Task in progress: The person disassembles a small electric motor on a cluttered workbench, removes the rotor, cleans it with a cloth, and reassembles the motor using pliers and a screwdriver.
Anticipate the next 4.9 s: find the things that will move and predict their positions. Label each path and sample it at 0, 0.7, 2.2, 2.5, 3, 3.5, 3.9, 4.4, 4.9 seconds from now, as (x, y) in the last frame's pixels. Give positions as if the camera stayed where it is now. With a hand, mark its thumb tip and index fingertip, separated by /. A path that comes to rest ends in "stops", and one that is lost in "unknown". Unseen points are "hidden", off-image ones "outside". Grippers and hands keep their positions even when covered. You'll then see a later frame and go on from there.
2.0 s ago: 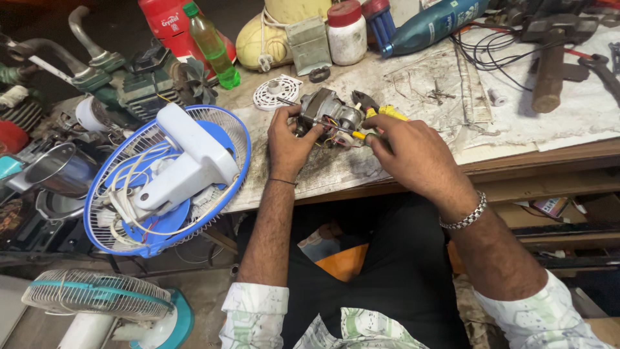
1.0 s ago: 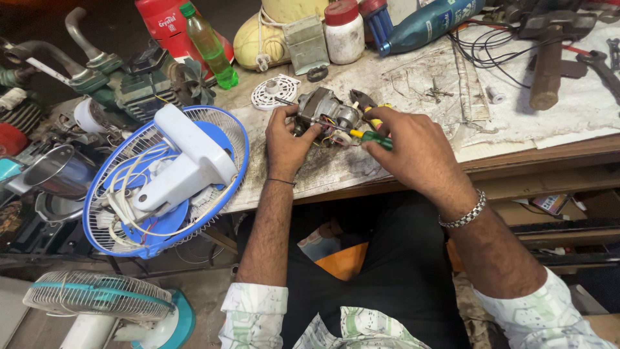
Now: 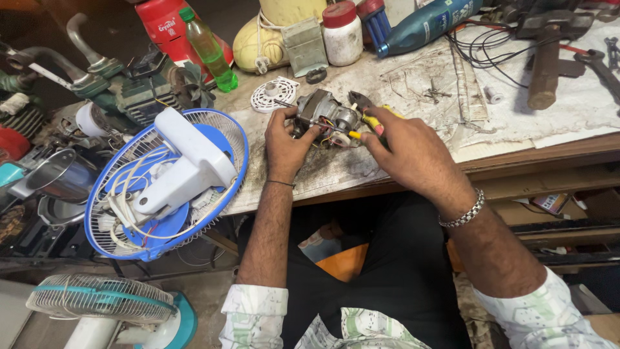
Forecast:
left hand: (318, 128)/(298, 110) (321, 128)/(299, 110) (322, 130)/(321, 113) (322, 128)/(325, 115) (323, 129)/(323, 118) stops
right hand: (367, 141)/(369, 109) (367, 145)/(370, 114) (370, 139)/(368, 118) (376, 134)/(373, 116) (369, 139)/(371, 104) (373, 140)/(372, 114) (369, 146)/(372, 110) (373, 142)/(372, 114) (376, 140)/(372, 124)

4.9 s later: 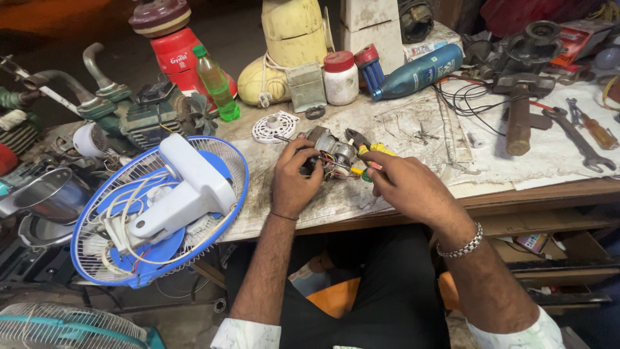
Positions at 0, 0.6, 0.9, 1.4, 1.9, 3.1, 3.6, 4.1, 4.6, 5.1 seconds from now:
green and yellow screwdriver: (358, 171) (358, 171) (356, 171) (359, 171) (357, 172) (359, 171) (359, 171) (359, 171) (358, 171) (401, 136)
right hand: (369, 175)/(366, 160) (370, 176)/(365, 161) (366, 177)/(367, 158) (366, 178)/(369, 144) (366, 172)/(366, 152) (369, 175)/(373, 143) (360, 181)/(371, 136) (362, 182)/(365, 143) (366, 174)/(365, 160) (406, 153)/(411, 126)

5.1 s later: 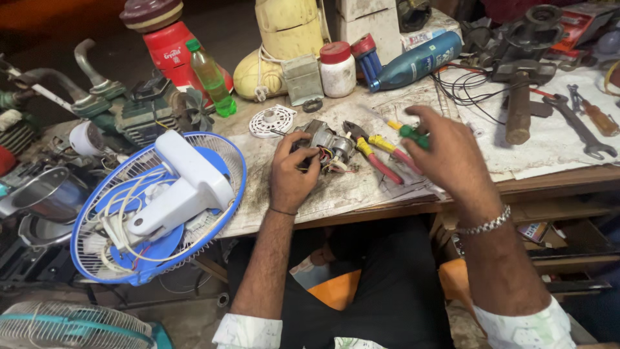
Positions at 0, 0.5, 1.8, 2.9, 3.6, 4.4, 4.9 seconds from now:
green and yellow screwdriver: (399, 127) (420, 136) stops
right hand: (405, 144)/(410, 116) (374, 145)/(377, 128) (357, 145)/(360, 133) (336, 141)/(335, 139) (335, 143)/(336, 139) stops

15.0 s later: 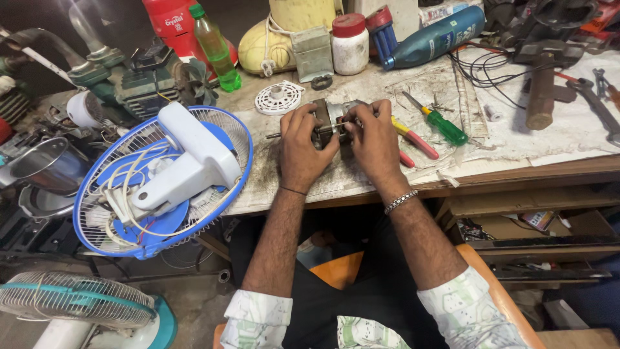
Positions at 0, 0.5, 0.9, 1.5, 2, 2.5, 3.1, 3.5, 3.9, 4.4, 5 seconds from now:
red and yellow pliers: (402, 134) (402, 134) (402, 134) (402, 134) (402, 134) (402, 134) (386, 124) (385, 121) (401, 92) (415, 83) (336, 125)
long thin metal bolt: (337, 124) (339, 125) (340, 124) (357, 117) hidden hidden hidden hidden hidden hidden hidden
left hand: (334, 137)/(319, 127) (332, 137)/(318, 128) (333, 136)/(318, 127) (333, 137)/(318, 127) (334, 135)/(311, 108) (327, 142)/(305, 105) (333, 138)/(302, 105) (334, 138)/(301, 109) (339, 134)/(305, 112) (337, 135)/(310, 114) (347, 135)/(314, 117)
right hand: (349, 126)/(353, 116) (347, 133)/(349, 116) (349, 131)/(352, 120) (358, 121)/(361, 115) (452, 103)/(453, 98) (448, 98)/(455, 93) (379, 151)/(393, 137) (384, 138)/(394, 132) (401, 111)/(404, 114) (402, 112)/(411, 109) (366, 146)/(366, 123)

